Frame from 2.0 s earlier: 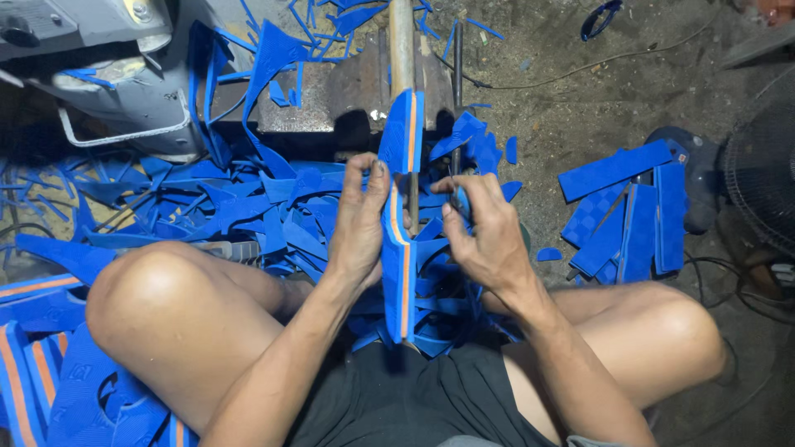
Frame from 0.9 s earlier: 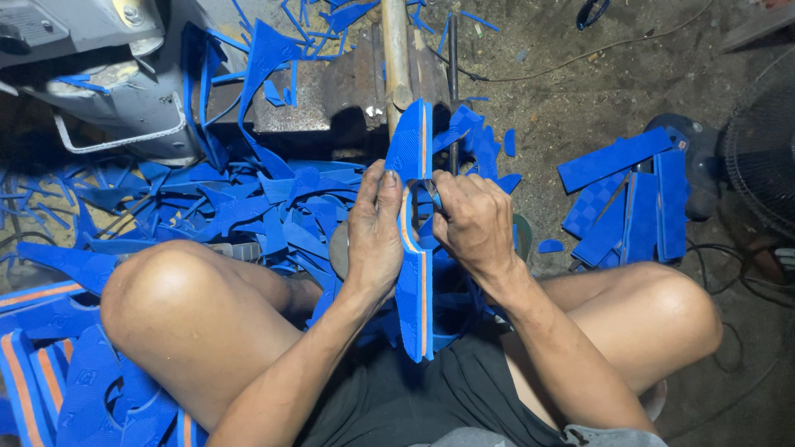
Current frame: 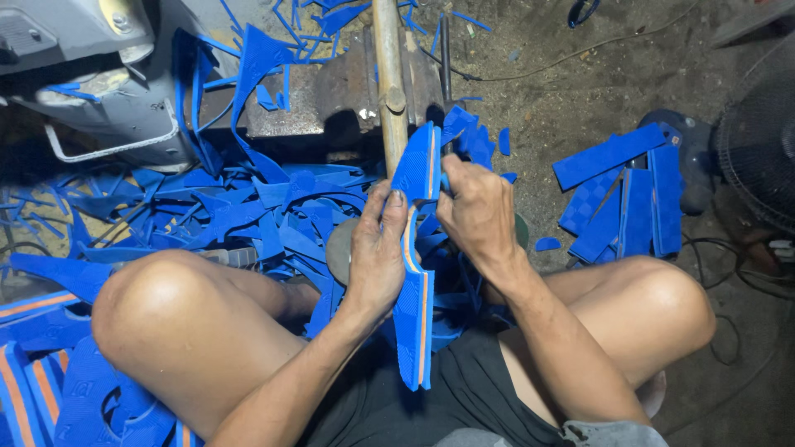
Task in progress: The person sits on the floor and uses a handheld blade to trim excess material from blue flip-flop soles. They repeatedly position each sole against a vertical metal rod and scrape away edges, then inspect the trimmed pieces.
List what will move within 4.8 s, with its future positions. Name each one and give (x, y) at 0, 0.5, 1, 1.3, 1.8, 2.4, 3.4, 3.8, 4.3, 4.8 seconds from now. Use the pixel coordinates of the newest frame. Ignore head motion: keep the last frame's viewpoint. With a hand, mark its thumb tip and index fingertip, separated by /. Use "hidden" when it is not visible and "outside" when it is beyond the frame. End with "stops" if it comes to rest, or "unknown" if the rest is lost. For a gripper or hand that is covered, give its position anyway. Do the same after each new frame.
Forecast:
notched blue foam sole with orange stripe: (411, 251) (406, 263) (335, 127) (319, 128) (335, 132) (363, 146) (401, 199) (405, 208) (413, 223) (412, 232)
small knife with blue handle: (445, 183) (506, 142) (467, 192) (411, 249) (416, 250) (418, 230) (442, 206) (434, 205) (442, 195) (444, 195)
left hand: (398, 194)/(410, 183) (406, 210)/(428, 207) (315, 149)/(346, 135) (298, 137)/(326, 142) (311, 140)/(343, 144) (334, 148)/(362, 157) (385, 156)/(402, 148) (394, 164)/(404, 149) (406, 181)/(416, 169) (403, 185)/(416, 173)
right hand: (427, 186)/(448, 181) (478, 134)/(461, 126) (426, 192)/(441, 176) (414, 253)/(399, 228) (417, 247)/(409, 227) (419, 256)/(411, 225) (443, 211)/(437, 193) (440, 210)/(433, 192) (442, 189)/(448, 178) (439, 193)/(445, 178)

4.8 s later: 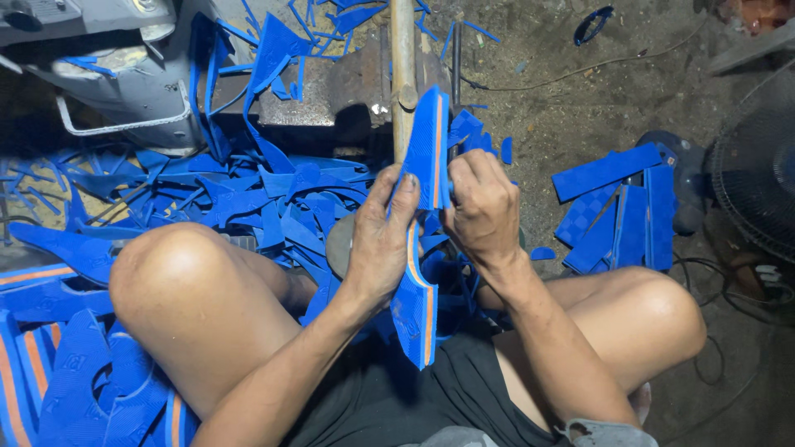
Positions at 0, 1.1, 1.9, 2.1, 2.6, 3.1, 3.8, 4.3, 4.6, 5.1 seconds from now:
notched blue foam sole with orange stripe: (417, 226) (410, 249) (339, 107) (353, 114) (354, 110) (389, 130) (435, 177) (339, 116) (358, 98) outside
small knife with blue handle: (450, 192) (525, 150) (431, 212) (433, 240) (415, 245) (430, 236) (455, 161) (445, 214) (457, 222) (462, 204)
left hand: (412, 179)/(425, 170) (418, 213)/(431, 208) (334, 127)/(343, 115) (325, 125)/(354, 121) (330, 126)/(344, 120) (363, 140)/(387, 156) (409, 174)/(429, 181) (347, 153)/(342, 139) (362, 135)/(355, 123) outside
right hand: (445, 190)/(452, 176) (499, 135)/(482, 127) (410, 209)/(409, 210) (427, 236)/(420, 216) (421, 245)/(417, 228) (422, 225)/(426, 209) (450, 171)/(459, 164) (413, 220)/(424, 224) (434, 225)/(437, 222) (428, 206)/(429, 208)

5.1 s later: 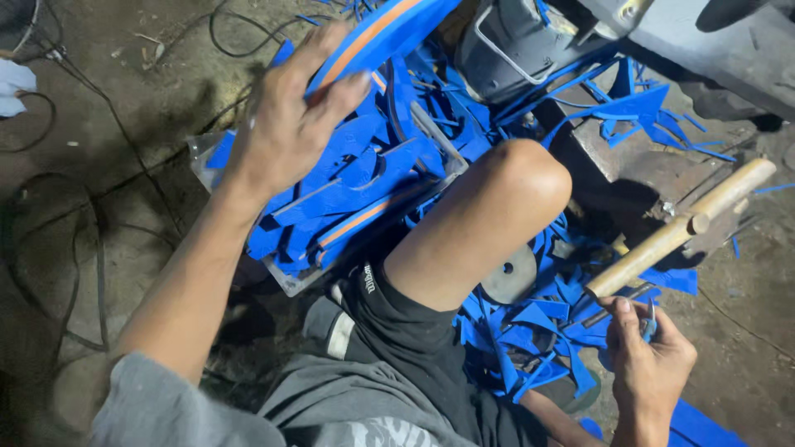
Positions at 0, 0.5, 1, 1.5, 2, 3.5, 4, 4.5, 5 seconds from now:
notched blue foam sole with orange stripe: (379, 31) (592, 257) (629, 316) (598, 335) stops
rectangular blue checkered foam sole blank: (720, 440) (720, 440) (720, 440) outside (777, 429) (675, 223) (672, 228) (681, 237) (722, 238)
small knife with blue handle: (648, 327) outside outside outside outside (659, 315) (729, 346) (721, 346) (718, 343)
left hand: (362, 76)/(354, 33) (553, 274)/(569, 232) (645, 343)/(658, 319) (650, 415)/(692, 411) outside/(672, 400) (670, 178)/(623, 194) (664, 185)/(637, 198) (678, 196)/(662, 204) (711, 207)/(707, 223)
right hand: (620, 299)/(613, 301) outside outside outside outside (659, 322)/(690, 299) (685, 303)/(705, 295) (667, 309)/(683, 306) (642, 305)/(667, 305)

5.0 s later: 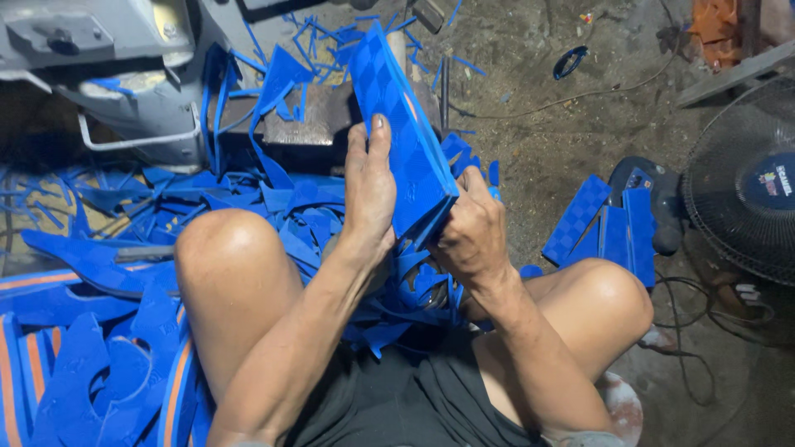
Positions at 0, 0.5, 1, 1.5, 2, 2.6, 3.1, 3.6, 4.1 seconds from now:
rectangular blue checkered foam sole blank: (401, 134) (450, 139) (462, 150) (431, 163) (403, 183) (398, 170) (395, 158) (427, 142) (401, 104)
small knife with blue handle: (478, 196) (487, 192) (473, 192) (457, 191) (449, 204) (444, 180) (449, 136) (499, 100) (447, 198)
left hand: (377, 117)/(397, 121) (395, 132)/(411, 134) (398, 157)/(412, 156) (390, 177)/(408, 175) (389, 194)/(405, 208) (385, 198)/(389, 197) (385, 204)/(386, 206) (388, 209)/(404, 210) (370, 173)/(380, 171)
right hand: (422, 219)/(429, 206) (431, 200)/(436, 191) (433, 191)/(442, 193) (428, 204)/(437, 201) (434, 220)/(437, 208) (430, 186)/(430, 184) (424, 153)/(426, 146) (479, 103)/(484, 109) (412, 189)/(409, 188)

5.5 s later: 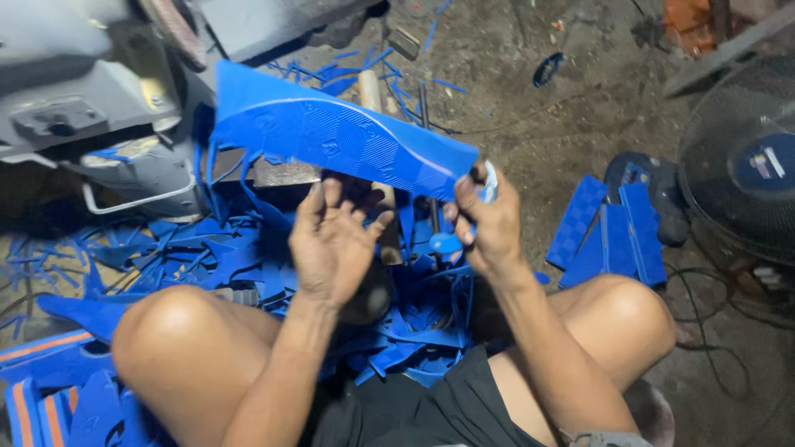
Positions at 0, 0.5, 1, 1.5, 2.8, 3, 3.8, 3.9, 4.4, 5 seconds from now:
rectangular blue checkered foam sole blank: (345, 130) (358, 176) (361, 194) (368, 195) (377, 187) (385, 192) (398, 220) (400, 221) (394, 226) (397, 227)
small knife with blue handle: (484, 189) (412, 247) (453, 226) (460, 222) (455, 222) (456, 218) (440, 201) (437, 201) (419, 223) (421, 211)
left hand: (310, 191)/(342, 186) (329, 169)/(366, 174) (328, 180)/(367, 188) (335, 183)/(363, 179) (359, 187)/(382, 193) (364, 193)/(387, 206) (380, 210)/(400, 222) (379, 213)/(401, 222) (374, 208)/(391, 220) (377, 211)/(398, 224)
right hand: (461, 183)/(467, 181) (413, 245)/(397, 216) (407, 236)/(402, 223) (408, 231)/(407, 222) (409, 262)/(408, 250) (408, 243)/(413, 237) (412, 207)/(420, 207) (407, 212)/(414, 208) (404, 228)/(408, 195) (413, 212)/(423, 204)

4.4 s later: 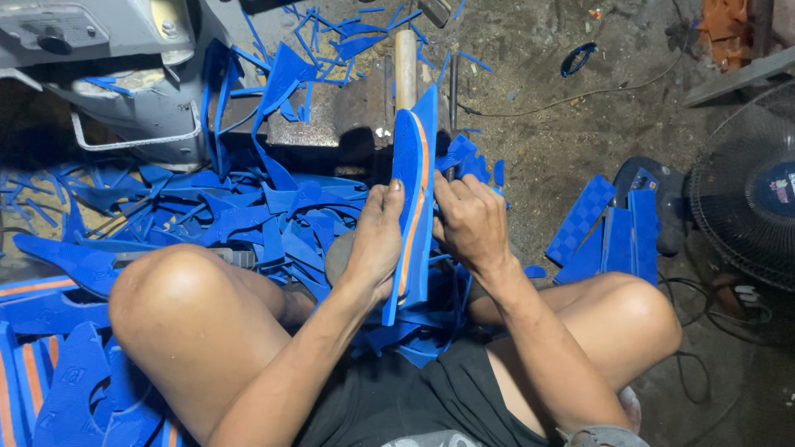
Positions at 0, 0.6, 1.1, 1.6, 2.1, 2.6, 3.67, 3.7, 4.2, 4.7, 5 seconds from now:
rectangular blue checkered foam sole blank: (414, 205) (416, 206) (410, 212) (408, 214) (406, 213) (411, 155) (344, 155) (352, 159) (426, 246) (443, 222) (445, 225)
small knife with blue handle: (441, 205) (444, 192) (442, 165) (454, 133) (450, 147) (470, 139) (484, 223) (485, 222) (517, 180) (523, 207) (491, 217)
left hand: (396, 183)/(410, 198) (398, 187)/(416, 203) (386, 195)/(389, 194) (383, 205)/(395, 207) (381, 211)/(387, 211) (391, 187)/(378, 161) (298, 128)/(332, 125) (307, 126)/(344, 130) (431, 196)/(460, 217) (446, 216)/(445, 185) (438, 204)/(455, 201)
right hand: (424, 208)/(434, 174) (434, 192)/(446, 185) (424, 165)/(426, 153) (419, 149)/(440, 154) (435, 149)/(449, 150) (444, 140)/(441, 127) (458, 230)/(467, 223) (457, 227)/(467, 223) (495, 176)/(487, 135) (487, 205)/(494, 174) (486, 215)/(493, 203)

